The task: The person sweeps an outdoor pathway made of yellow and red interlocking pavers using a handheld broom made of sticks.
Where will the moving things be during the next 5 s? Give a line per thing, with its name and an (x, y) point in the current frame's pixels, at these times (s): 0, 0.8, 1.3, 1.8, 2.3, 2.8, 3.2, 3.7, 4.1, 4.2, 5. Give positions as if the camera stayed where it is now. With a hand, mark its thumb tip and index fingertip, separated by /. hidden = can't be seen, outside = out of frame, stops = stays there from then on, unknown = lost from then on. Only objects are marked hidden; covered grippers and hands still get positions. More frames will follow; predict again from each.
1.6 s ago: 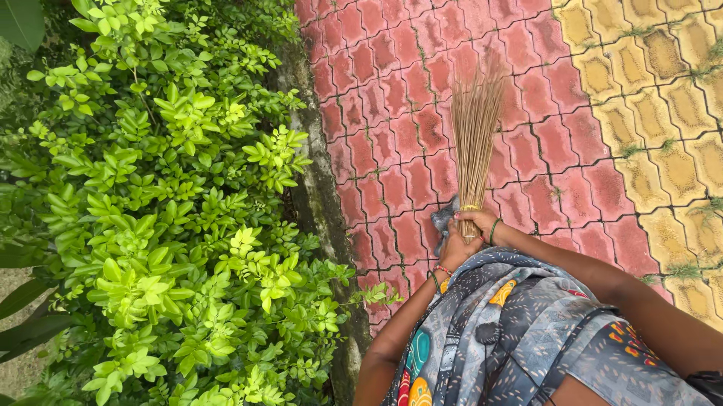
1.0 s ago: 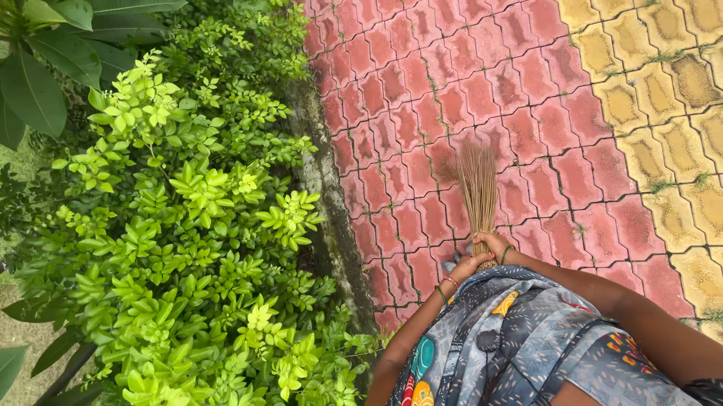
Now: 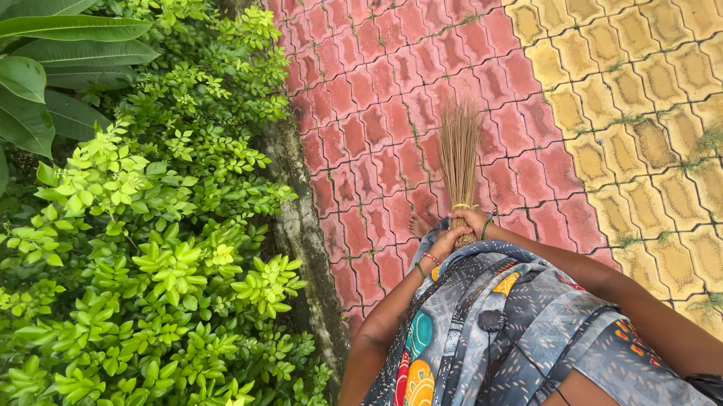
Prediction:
stick broom: (460, 171) (428, 106) (374, 88) outside (407, 7) outside outside outside outside outside outside
left hand: (468, 225)/(474, 228) (427, 157)/(429, 166) (398, 117)/(402, 119) (411, 56)/(415, 61) (420, 33)/(423, 38) outside outside outside outside outside outside
right hand: (448, 212)/(448, 214) (415, 153)/(418, 159) (379, 123)/(387, 129) (393, 48)/(394, 57) (398, 41)/(400, 47) outside outside outside outside outside outside

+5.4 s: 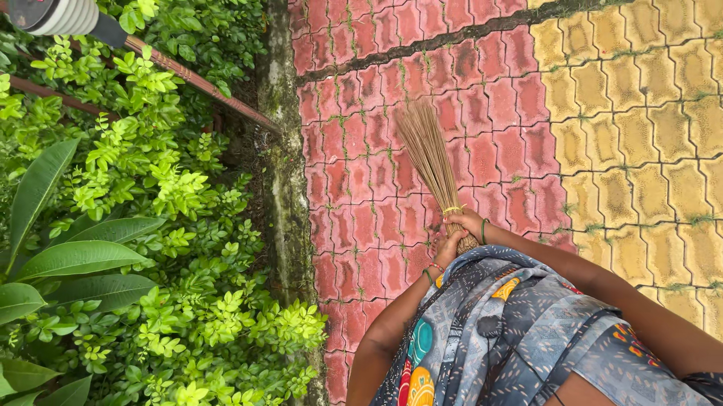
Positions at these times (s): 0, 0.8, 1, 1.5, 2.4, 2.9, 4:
stick broom: (437, 173) (416, 118) (416, 114) (439, 39) outside outside outside
left hand: (464, 229)/(458, 220) (445, 166)/(450, 168) (445, 141)/(450, 144) (458, 89)/(461, 92) (420, 1)/(422, 13) outside outside
right hand: (443, 217)/(441, 218) (423, 160)/(425, 161) (423, 143)/(426, 150) (439, 82)/(441, 88) outside outside outside

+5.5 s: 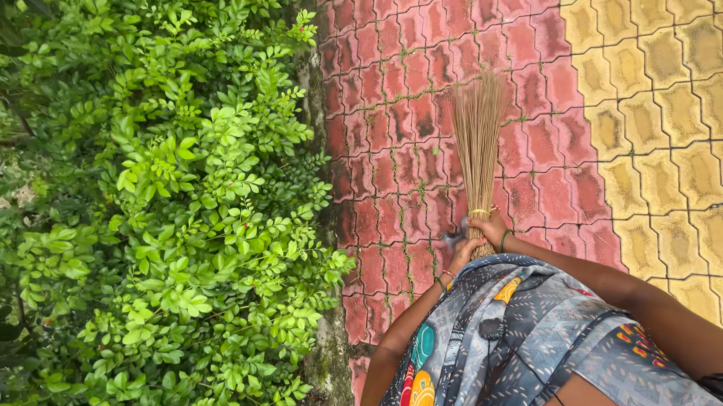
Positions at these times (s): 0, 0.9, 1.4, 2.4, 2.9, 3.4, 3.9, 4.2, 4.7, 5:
stick broom: (478, 161) (481, 62) (488, 14) outside outside outside outside outside outside outside
left hand: (483, 236)/(485, 236) (496, 124)/(499, 130) (492, 45)/(494, 55) outside outside outside outside outside outside outside
right hand: (466, 216)/(468, 212) (479, 113)/(477, 117) (479, 50)/(478, 58) outside outside outside outside outside outside outside

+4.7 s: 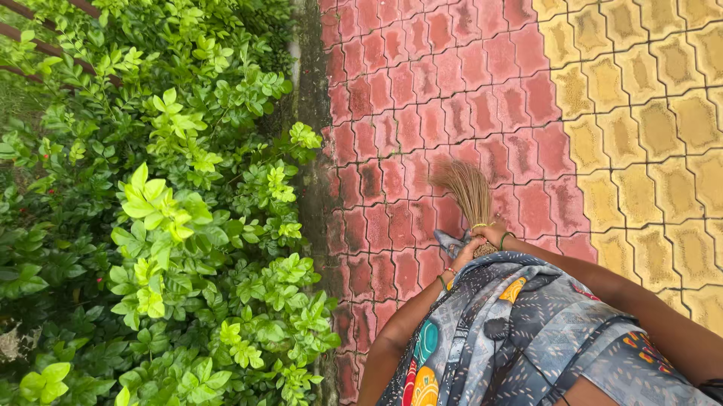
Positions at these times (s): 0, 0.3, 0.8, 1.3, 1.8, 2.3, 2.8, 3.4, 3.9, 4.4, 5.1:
stick broom: (473, 203) (478, 116) (475, 102) (432, 17) outside outside outside outside outside outside outside
left hand: (488, 240)/(486, 230) (490, 186)/(489, 181) (484, 131)/(484, 129) (450, 68)/(454, 79) (446, 43)/(449, 28) outside outside outside outside outside outside
right hand: (466, 232)/(473, 236) (472, 167)/(476, 168) (468, 129)/(467, 134) (434, 52)/(436, 56) (432, 23)/(433, 32) outside outside outside outside outside outside

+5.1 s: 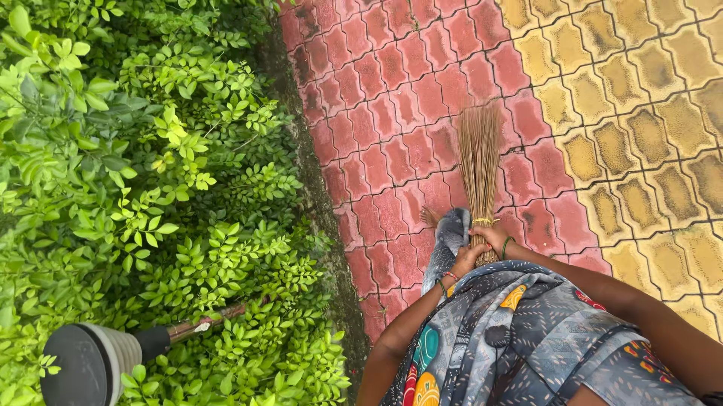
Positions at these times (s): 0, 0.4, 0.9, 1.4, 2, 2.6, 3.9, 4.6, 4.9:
stick broom: (480, 180) (404, 139) (428, 91) (372, 65) outside outside outside outside outside
left hand: (491, 242)/(493, 245) (437, 175)/(430, 175) (429, 148)/(434, 153) (406, 85)/(411, 91) (394, 23)/(399, 30) outside outside outside outside
right hand: (468, 226)/(468, 229) (412, 173)/(415, 177) (413, 139)/(416, 143) (382, 99)/(386, 105) (374, 26)/(377, 32) outside outside outside outside

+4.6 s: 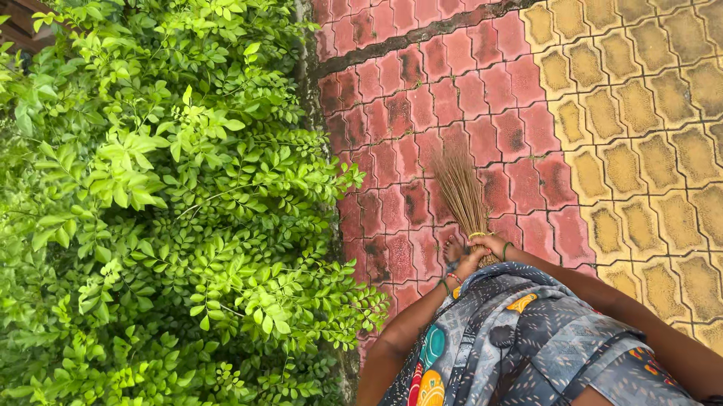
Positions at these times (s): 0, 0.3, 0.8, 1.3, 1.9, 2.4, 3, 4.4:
stick broom: (464, 203) (483, 171) (437, 127) (480, 42) (486, 15) outside outside outside
left hand: (499, 257)/(500, 243) (489, 218)/(494, 224) (473, 171)/(476, 167) (489, 95)/(494, 96) (498, 61)/(502, 52) outside outside outside
right hand: (463, 238)/(464, 243) (470, 207)/(468, 211) (441, 163)/(446, 169) (470, 88)/(470, 94) (474, 47)/(473, 52) outside/(434, 7) outside outside

